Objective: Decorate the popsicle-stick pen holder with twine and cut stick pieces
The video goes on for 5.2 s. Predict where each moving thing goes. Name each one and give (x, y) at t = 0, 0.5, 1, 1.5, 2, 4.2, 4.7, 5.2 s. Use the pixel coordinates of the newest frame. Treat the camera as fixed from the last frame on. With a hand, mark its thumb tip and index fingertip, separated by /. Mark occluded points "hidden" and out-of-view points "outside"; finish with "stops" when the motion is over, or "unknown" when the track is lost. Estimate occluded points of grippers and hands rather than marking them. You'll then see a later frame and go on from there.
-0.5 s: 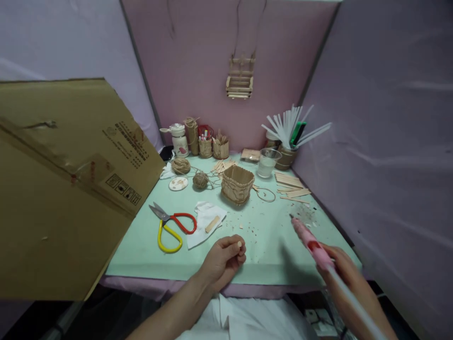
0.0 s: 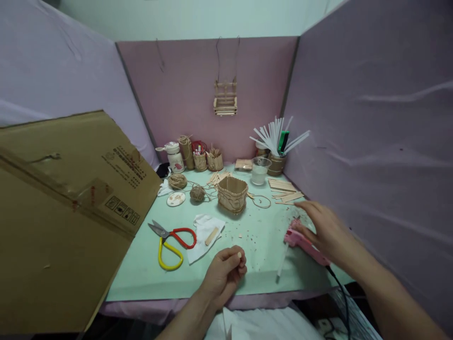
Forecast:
pink hot glue gun: (306, 244) (296, 239) stops
popsicle-stick pen holder: (232, 195) (230, 200) (228, 206) (230, 205) (232, 202) (235, 200) stops
small cut stick piece: (240, 254) (227, 240) (215, 198) hidden hidden hidden hidden hidden
left hand: (242, 254)/(240, 260) (228, 243)/(226, 245) (215, 199)/(219, 198) (219, 199)/(224, 197) (221, 192)/(225, 195) (229, 186)/(231, 190) (225, 193)/(232, 188) (224, 194)/(234, 187)

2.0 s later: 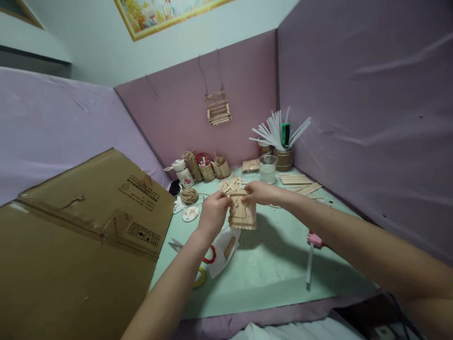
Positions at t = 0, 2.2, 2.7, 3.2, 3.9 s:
left hand: (230, 201)/(234, 204) (237, 194)/(240, 197) (234, 201)/(240, 195) (233, 203)/(242, 194) (236, 198)/(232, 189)

